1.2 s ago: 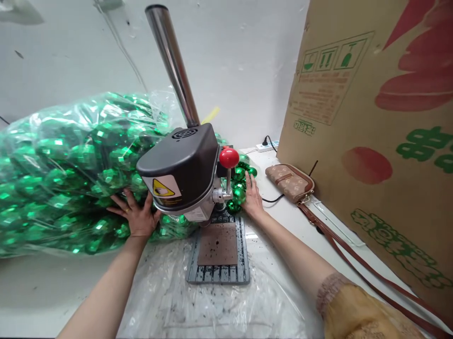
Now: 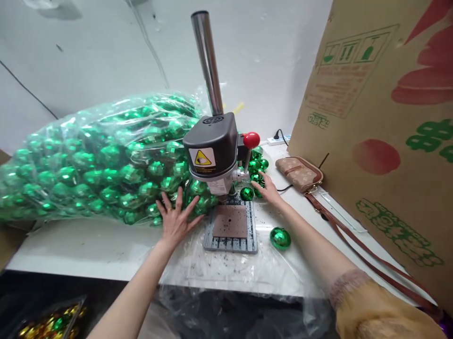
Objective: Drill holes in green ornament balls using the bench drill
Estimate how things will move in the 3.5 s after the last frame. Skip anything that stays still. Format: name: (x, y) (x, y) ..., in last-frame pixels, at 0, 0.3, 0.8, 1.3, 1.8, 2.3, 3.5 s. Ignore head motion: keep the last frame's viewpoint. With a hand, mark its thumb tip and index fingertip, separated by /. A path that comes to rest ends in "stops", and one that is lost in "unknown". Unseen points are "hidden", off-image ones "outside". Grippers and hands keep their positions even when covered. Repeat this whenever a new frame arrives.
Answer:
large plastic bag of green balls: (106, 162) (112, 160) (114, 159) (120, 171) stops
green faceted ornament ball: hidden hidden hidden (310, 194) (335, 208) (311, 204) (300, 203)
left hand: (200, 212)/(196, 195) (200, 204)/(197, 189) (204, 194)/(200, 182) (199, 201)/(200, 188) (211, 249)/(217, 235) (311, 284)/(314, 255) unknown
right hand: (253, 181)/(257, 171) (254, 188)/(259, 175) (263, 194)/(266, 181) (265, 194)/(266, 185) (326, 206)/(328, 196) (296, 207)/(301, 195) (307, 275)/(310, 258)

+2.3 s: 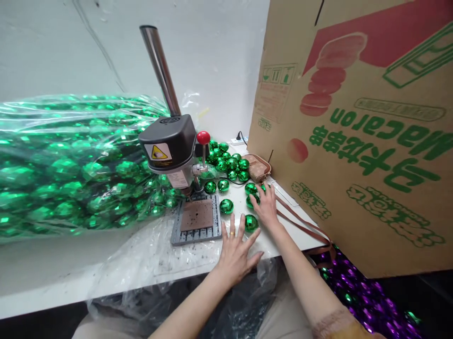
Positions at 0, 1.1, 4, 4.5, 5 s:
large plastic bag of green balls: (78, 168) (78, 168) (18, 175) (46, 167) (71, 166)
green faceted ornament ball: (263, 191) (252, 193) stops
right hand: (251, 195)/(255, 185) (256, 243)/(255, 228) unknown

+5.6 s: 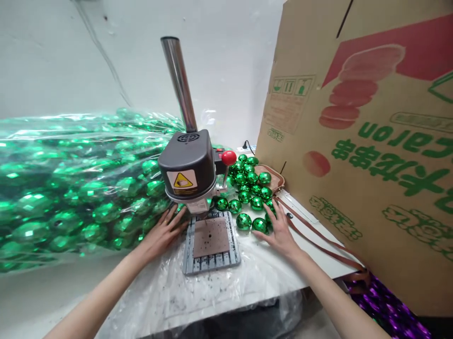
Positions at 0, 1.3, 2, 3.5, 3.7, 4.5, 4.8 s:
green faceted ornament ball: hidden (196, 257) (189, 250) (184, 247) (183, 250) (205, 233) (209, 235)
left hand: (175, 229)/(190, 223) (197, 255)/(198, 244) (179, 246)/(184, 238) (179, 248)/(180, 240) (178, 248)/(178, 237) (207, 237)/(202, 223) (216, 240)/(209, 225)
right hand: (255, 230)/(263, 204) (263, 241)/(269, 220) (254, 239)/(253, 221) unknown

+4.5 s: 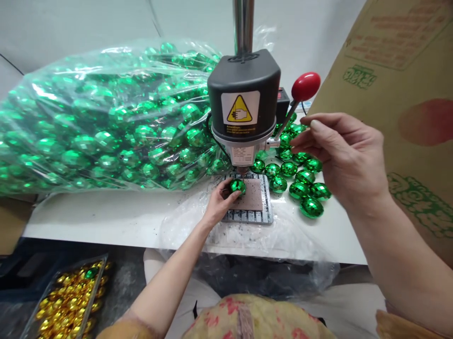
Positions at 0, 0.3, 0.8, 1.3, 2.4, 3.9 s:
drill feed lever with red knob: (306, 87) (306, 87) (306, 87) (303, 126) hidden (308, 86)
left hand: (240, 191)/(235, 178) (249, 196)/(242, 180) stops
right hand: (310, 123)/(303, 119) (314, 106)/(304, 101) (311, 32)/(299, 73) (313, 75)/(304, 144) unknown

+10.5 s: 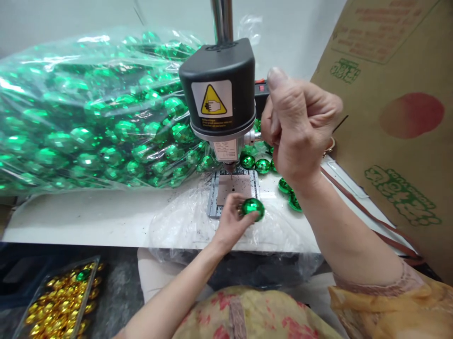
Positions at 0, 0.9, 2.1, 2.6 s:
drill feed lever with red knob: (292, 113) (290, 117) (285, 123) hidden
green faceted ornament ball: (253, 209) (225, 182) (230, 185) (229, 185)
left hand: (256, 209)/(247, 196) (227, 184)/(221, 174) (240, 193)/(231, 177) (240, 194)/(232, 178)
right hand: (274, 70)/(277, 135) (275, 63)/(278, 132) (274, 85)/(280, 143) unknown

